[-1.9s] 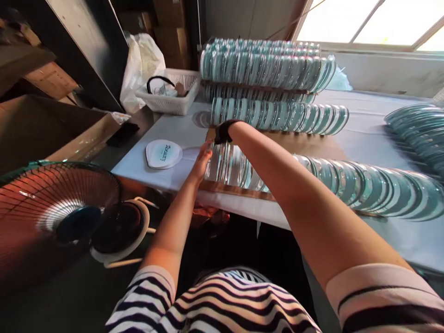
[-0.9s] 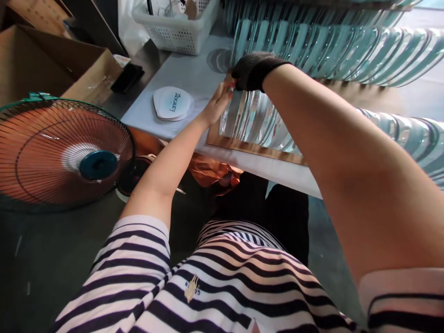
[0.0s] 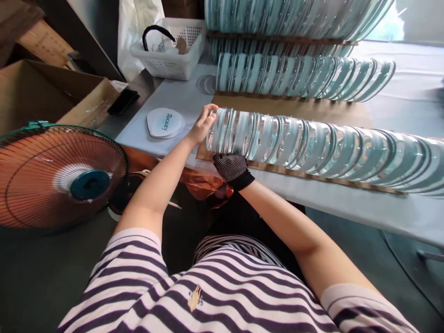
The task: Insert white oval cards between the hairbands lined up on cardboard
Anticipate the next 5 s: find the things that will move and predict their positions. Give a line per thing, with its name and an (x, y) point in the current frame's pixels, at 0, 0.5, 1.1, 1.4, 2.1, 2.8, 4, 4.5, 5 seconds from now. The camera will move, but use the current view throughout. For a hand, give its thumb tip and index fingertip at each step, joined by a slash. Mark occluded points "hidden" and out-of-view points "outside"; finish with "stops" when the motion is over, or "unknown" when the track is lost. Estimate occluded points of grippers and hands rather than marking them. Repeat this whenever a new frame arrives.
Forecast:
left hand: (213, 114)/(218, 110) (237, 122)/(242, 107) (238, 124)/(243, 114) (238, 124)/(243, 113) (260, 132)/(263, 117) (265, 130)/(270, 108) (285, 137)/(290, 116) (309, 149)/(313, 124) (309, 146)/(311, 123)
right hand: (216, 159)/(215, 160) (251, 107)/(257, 111) (243, 115)/(244, 113) (236, 164)/(235, 164) (264, 117)/(262, 116) (272, 152)/(270, 153) (297, 154)/(295, 156) (308, 121)/(305, 121) (302, 174)/(297, 174)

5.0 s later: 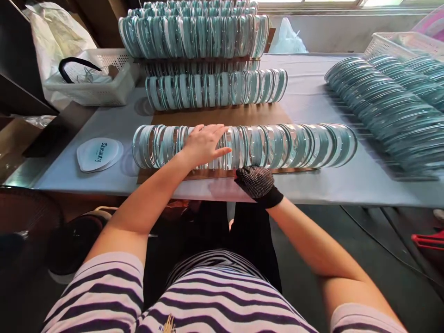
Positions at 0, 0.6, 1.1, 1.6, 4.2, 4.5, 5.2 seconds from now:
row of clear hairbands: (245, 147) (245, 147) (245, 147) (245, 147) (212, 152) stops
left hand: (231, 148)/(229, 128) (255, 153)/(253, 127) (252, 152)/(251, 128) (260, 152)/(260, 126) unknown
right hand: (236, 173)/(236, 174) (253, 126)/(253, 127) (259, 147)/(259, 145) (276, 147)/(274, 146) (334, 153)/(306, 144) (335, 123)/(322, 123) (265, 129)/(264, 128)

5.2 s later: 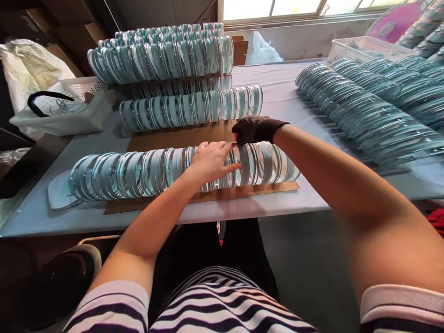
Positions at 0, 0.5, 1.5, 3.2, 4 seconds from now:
left hand: (239, 164)/(235, 144) (238, 164)/(235, 144) (260, 171)/(254, 146) (279, 168)/(279, 146) (281, 170)/(279, 145)
right hand: (238, 143)/(238, 141) (242, 194)/(242, 192) (252, 142)/(251, 140) (281, 137)/(279, 140) (276, 140)/(271, 141)

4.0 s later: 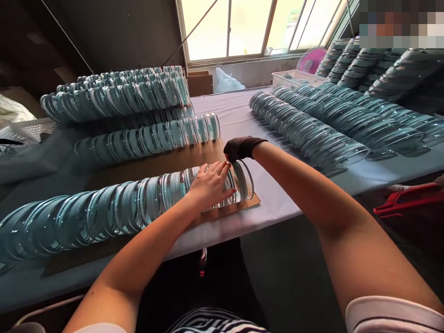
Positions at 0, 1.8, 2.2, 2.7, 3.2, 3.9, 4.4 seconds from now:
stack of white oval cards: hidden outside outside (177, 224) (181, 229) (174, 250) (193, 230)
left hand: (235, 186)/(230, 163) (5, 236)/outside outside (169, 234)/(165, 220) (174, 230)/(173, 222) (156, 265)/(171, 248) (2, 244)/outside
right hand: (230, 158)/(228, 159) (166, 232)/(173, 235) (98, 275)/(106, 245) (192, 225)/(189, 213) (194, 221)/(195, 217) (187, 242)/(183, 231) (188, 240)/(193, 229)

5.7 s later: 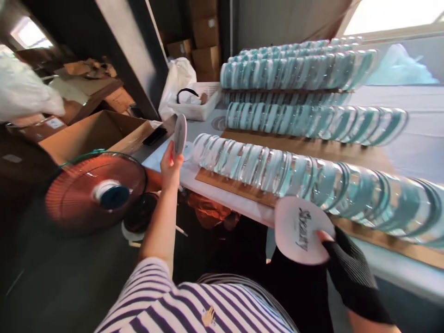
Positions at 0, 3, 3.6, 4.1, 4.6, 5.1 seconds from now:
stack of white oval cards: (303, 230) (339, 268) (351, 267) (360, 266) (358, 251) (342, 231)
right hand: (314, 225)/(312, 221) (386, 311)/(346, 270) (385, 278)/(375, 272) (413, 307)/(363, 265) (396, 277)/(369, 255) (394, 277)/(399, 252)

